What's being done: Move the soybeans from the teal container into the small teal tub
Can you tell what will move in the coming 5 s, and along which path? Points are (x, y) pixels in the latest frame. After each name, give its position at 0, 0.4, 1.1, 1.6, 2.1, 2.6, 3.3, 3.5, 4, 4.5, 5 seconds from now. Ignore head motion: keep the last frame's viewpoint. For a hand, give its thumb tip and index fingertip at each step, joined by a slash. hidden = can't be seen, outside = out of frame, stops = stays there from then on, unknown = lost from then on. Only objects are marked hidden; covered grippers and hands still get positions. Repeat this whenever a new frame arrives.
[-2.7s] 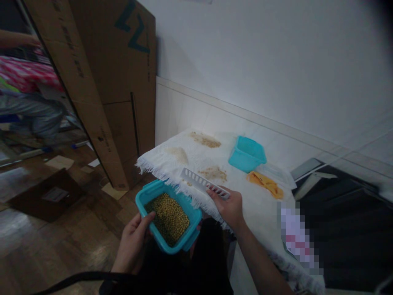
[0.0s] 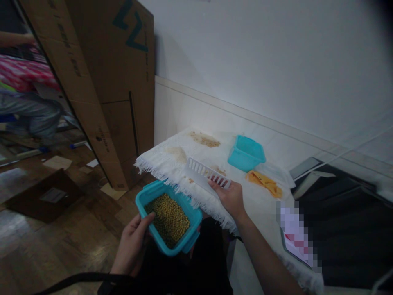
teal container holding soybeans: (169, 217) (169, 217) (169, 217) (169, 217) (170, 218) (177, 222) stops
white slotted plastic scraper: (207, 176) (207, 177) (205, 181) (202, 185) (228, 184) (228, 185) (227, 185) (227, 186) (227, 189) (224, 194) (248, 178)
loose soybeans: (217, 170) (217, 170) (217, 170) (217, 170) (205, 178) (222, 173) stops
left hand: (157, 214)/(157, 211) (157, 214)/(157, 212) (157, 214)/(157, 210) (157, 213)/(158, 209) (157, 214)/(159, 210) (165, 217)/(165, 215) (165, 218)/(165, 220) (165, 218)/(165, 220) (165, 218)/(165, 218) (165, 219)/(166, 216) (166, 218)/(166, 220)
right hand: (211, 182)/(210, 179) (209, 183)/(208, 179) (208, 186)/(207, 183) (206, 193)/(203, 189) (233, 190)/(232, 187) (232, 191)/(231, 187) (232, 191)/(230, 188) (231, 193)/(229, 190) (232, 194)/(230, 190) (229, 201)/(226, 197) (248, 186)/(249, 183)

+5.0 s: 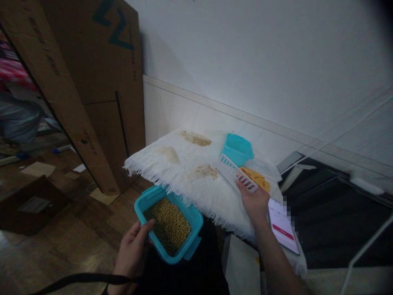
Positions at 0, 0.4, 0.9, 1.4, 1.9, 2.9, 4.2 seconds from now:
teal container holding soybeans: (169, 224) (170, 223) (174, 227) (176, 227) (179, 229) hidden (177, 227)
white slotted plastic scraper: (236, 175) (231, 180) (236, 192) (224, 202) (232, 208) (219, 217) (217, 198)
loose soybeans: (205, 171) (205, 171) (207, 177) (208, 178) (205, 180) (203, 172) (203, 172)
left hand: (156, 219)/(156, 221) (156, 221)/(157, 220) (162, 222)/(160, 224) (165, 222)/(164, 220) (165, 223)/(167, 219) unknown
right hand: (237, 182)/(238, 179) (234, 186)/(235, 183) (238, 199)/(239, 197) (226, 211)/(226, 205) (233, 216)/(233, 213) (223, 227)/(219, 220) (221, 205)/(218, 200)

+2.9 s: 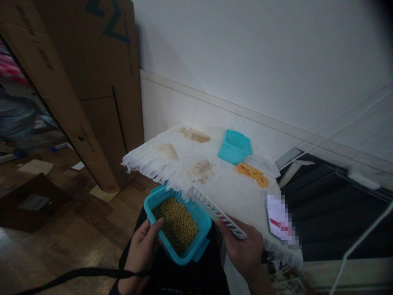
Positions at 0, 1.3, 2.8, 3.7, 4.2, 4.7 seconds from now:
white slotted plastic scraper: (217, 212) (216, 194) (218, 181) (211, 190) (234, 192) (236, 202)
right hand: (221, 221)/(217, 215) (219, 201)/(217, 195) (221, 188)/(220, 184) (215, 196)/(213, 192) (236, 199)/(237, 196) (238, 209)/(237, 206)

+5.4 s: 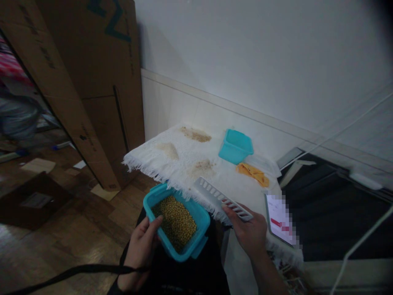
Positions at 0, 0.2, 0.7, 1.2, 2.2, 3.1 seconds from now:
teal container holding soybeans: (176, 221) (175, 220) (175, 221) (171, 219) (179, 224) (184, 228)
white slotted plastic scraper: (222, 200) (221, 201) (229, 163) (227, 160) hidden (244, 193)
loose soybeans: (203, 167) (203, 167) (203, 167) (203, 167) hidden (210, 181)
left hand: (164, 217)/(166, 213) (163, 216)/(163, 212) (163, 216)/(162, 217) (159, 214)/(159, 217) (168, 219)/(167, 219) (173, 222)/(171, 227)
right hand: (226, 209)/(222, 204) (227, 206)/(225, 201) (229, 169)/(230, 170) (224, 162)/(227, 160) unknown

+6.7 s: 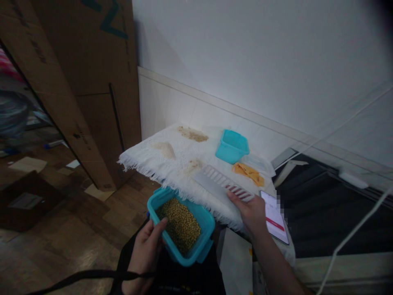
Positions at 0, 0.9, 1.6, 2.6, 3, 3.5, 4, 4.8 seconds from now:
teal container holding soybeans: hidden (176, 224) (171, 219) (169, 219) (172, 220) stops
white slotted plastic scraper: (223, 185) (230, 169) (206, 160) (203, 165) (209, 170) (210, 176) (215, 179) (220, 188)
loose soybeans: (195, 166) (195, 166) (191, 166) (189, 170) (188, 173) (188, 174) (189, 178) (189, 182)
right hand: (227, 194)/(227, 189) (235, 170)/(237, 165) (209, 162)/(210, 160) (208, 168)/(208, 165) (214, 173)/(213, 170) (216, 180)/(214, 177) (219, 184)/(218, 181) (227, 194)/(224, 190)

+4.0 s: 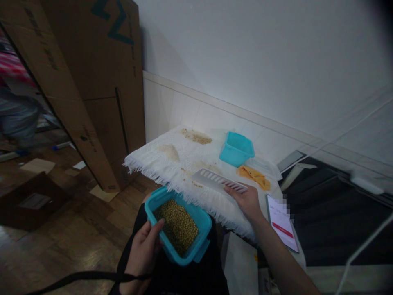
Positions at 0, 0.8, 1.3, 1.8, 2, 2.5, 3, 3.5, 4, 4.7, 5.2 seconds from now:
teal container holding soybeans: (178, 225) (178, 225) (177, 224) (174, 221) (171, 219) (166, 216) (159, 214) (158, 213) (157, 213) (156, 211) (154, 209)
white slotted plastic scraper: (220, 182) (225, 192) (225, 197) (222, 192) (218, 193) (206, 189) (198, 170) (193, 172) (196, 171) (187, 171) (180, 188)
loose soybeans: (194, 181) (194, 185) (185, 173) (185, 173) (185, 173) (183, 172) (182, 171) (174, 172) (175, 173) hidden hidden
left hand: (166, 221)/(166, 222) (166, 221)/(167, 222) (164, 220)/(164, 222) (160, 219)/(162, 221) (158, 217)/(160, 217) (154, 215)/(155, 213) (146, 213)/(147, 215) (144, 212)/(147, 211) (143, 212)/(146, 212) (142, 211)/(144, 213) (139, 208)/(142, 208)
right hand: (225, 188)/(223, 184) (232, 198)/(230, 194) (231, 203)/(228, 200) (228, 198)/(226, 194) (223, 201)/(220, 197) (212, 195)/(209, 192) (202, 174)/(202, 171) (197, 176)/(196, 173) (199, 177)/(199, 173) (191, 178)/(190, 175) (186, 196)/(182, 190)

